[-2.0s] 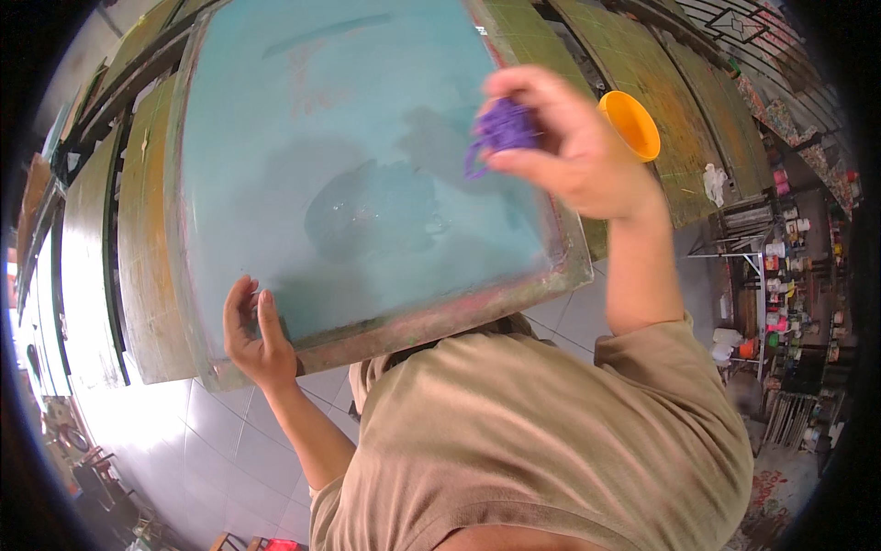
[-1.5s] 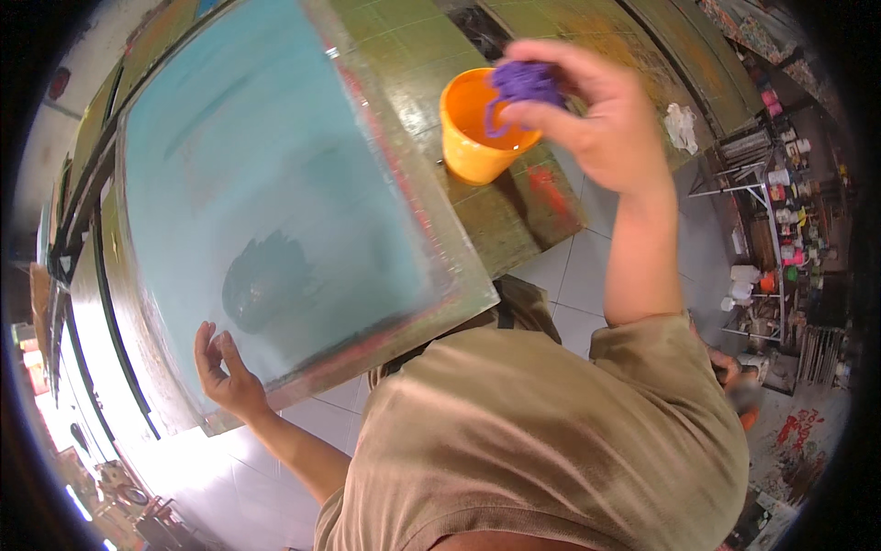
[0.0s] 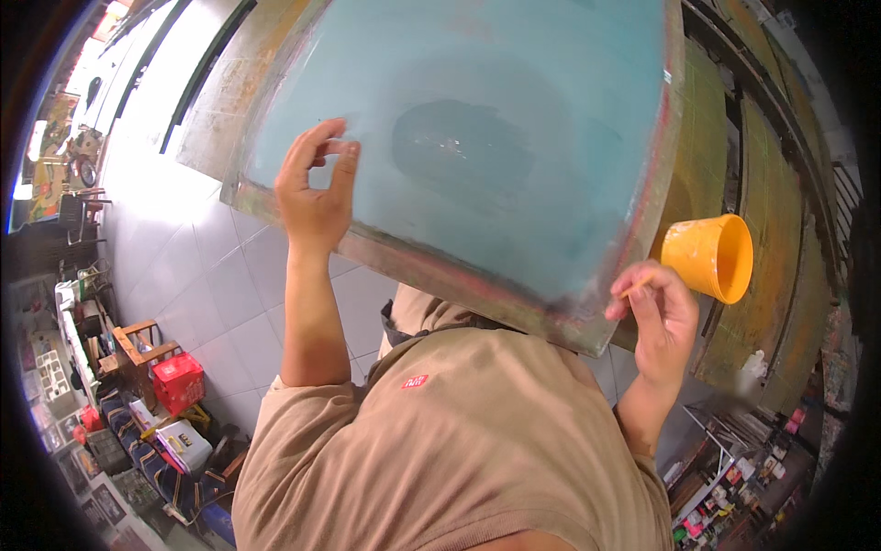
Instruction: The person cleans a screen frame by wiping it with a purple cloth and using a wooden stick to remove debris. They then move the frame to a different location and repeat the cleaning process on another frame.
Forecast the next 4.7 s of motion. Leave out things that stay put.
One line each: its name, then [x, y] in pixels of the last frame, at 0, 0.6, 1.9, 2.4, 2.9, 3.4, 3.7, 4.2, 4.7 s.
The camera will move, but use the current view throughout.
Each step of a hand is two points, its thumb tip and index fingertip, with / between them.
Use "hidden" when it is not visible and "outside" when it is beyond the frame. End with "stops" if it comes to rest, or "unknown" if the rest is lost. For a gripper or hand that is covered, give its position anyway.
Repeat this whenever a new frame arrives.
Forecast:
thin wooden stick: [635, 287] [537, 179] [360, 134] [403, 149] [404, 153] [398, 147] [401, 146] [401, 143] [394, 135]
left hand: [352, 147]/[341, 124] [373, 169]/[371, 137] [368, 147]/[377, 138] [387, 157]/[393, 152] [390, 159]/[396, 155] [387, 152]/[393, 148] [390, 151]/[396, 147] [388, 143]/[394, 137] [386, 136]/[393, 121]
right hand: [632, 289]/[628, 283] [558, 194]/[553, 180] [458, 173]/[467, 142] [482, 170]/[496, 145] [482, 172]/[495, 148] stops

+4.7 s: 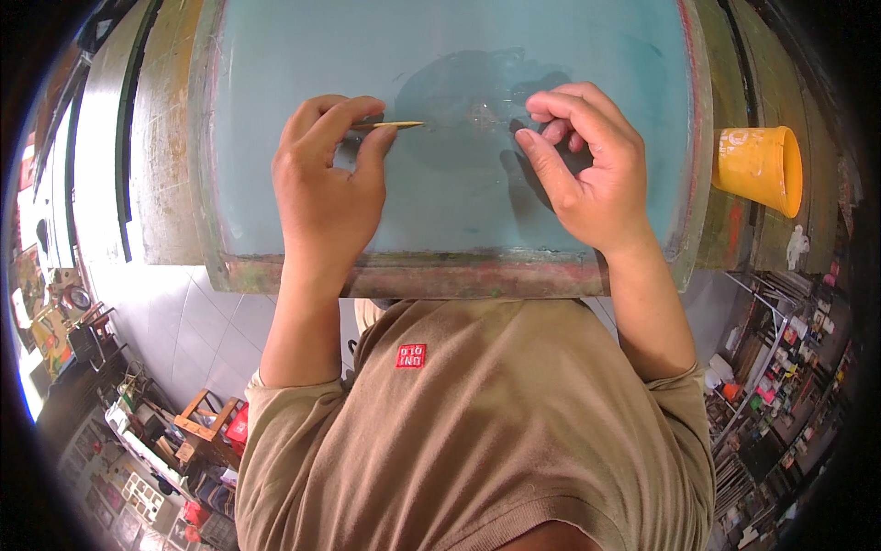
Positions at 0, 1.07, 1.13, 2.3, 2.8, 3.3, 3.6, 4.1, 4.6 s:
thin wooden stick: [388, 125] [360, 130] [366, 132] [384, 127] [415, 133] [385, 130] stops
left hand: [377, 130]/[379, 108] [326, 139]/[336, 124] [332, 140]/[343, 127] [355, 131]/[364, 118] [374, 139]/[385, 126] [353, 135]/[363, 124] [354, 138]/[365, 123] [358, 138]/[366, 125] [364, 137]/[370, 125]

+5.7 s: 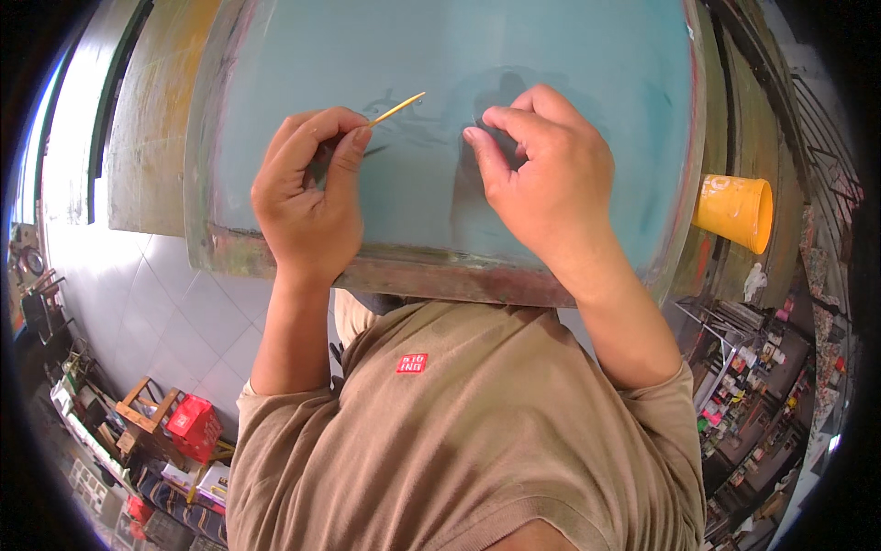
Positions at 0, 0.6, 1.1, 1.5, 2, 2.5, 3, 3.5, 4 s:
thin wooden stick: [392, 110] [405, 122] [410, 124] [459, 140] [442, 116] [421, 104] [423, 111] [448, 115] [452, 113]
left hand: [356, 131]/[356, 123] [367, 135]/[374, 126] [379, 136]/[382, 127] [427, 141]/[439, 137] [404, 121]/[417, 112] [384, 113]/[392, 105] [389, 116]/[395, 110] [417, 118]/[424, 114] [417, 119]/[430, 113]
right hand: [478, 138]/[497, 140] [485, 132]/[496, 135] [496, 127]/[502, 127] [496, 121]/[505, 126] [500, 122]/[508, 124] [482, 131]/[503, 108] [489, 116]/[506, 124] [493, 116]/[503, 126] [497, 117]/[507, 126]

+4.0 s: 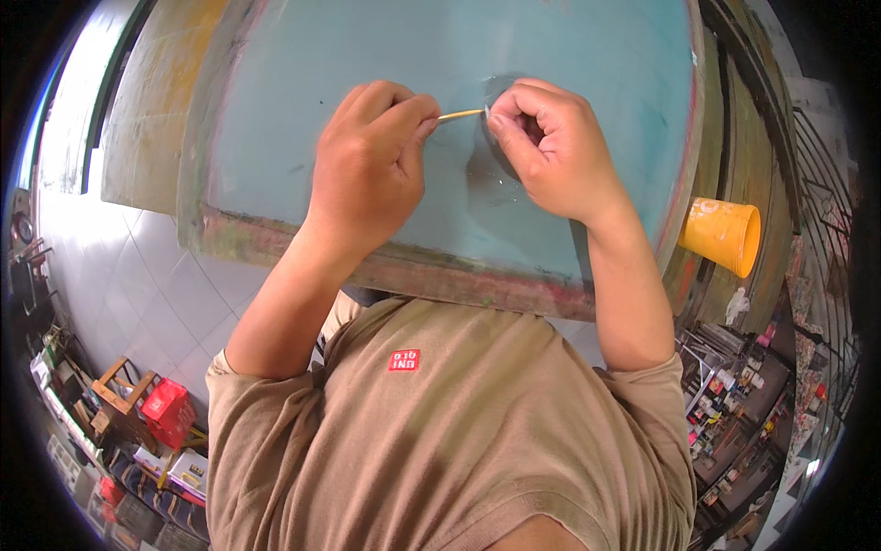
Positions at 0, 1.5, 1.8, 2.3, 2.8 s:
thin wooden stick: [453, 116] [469, 130] [467, 132] [462, 133] [456, 128]
left hand: [419, 119]/[431, 114] [441, 136]/[449, 128] [439, 139]/[447, 128] [431, 140]/[448, 128] [422, 130]/[431, 124]
right hand: [495, 123]/[504, 133] [505, 120]/[513, 133] [512, 118]/[505, 120] [506, 127]/[489, 101] [507, 119]/[502, 58]

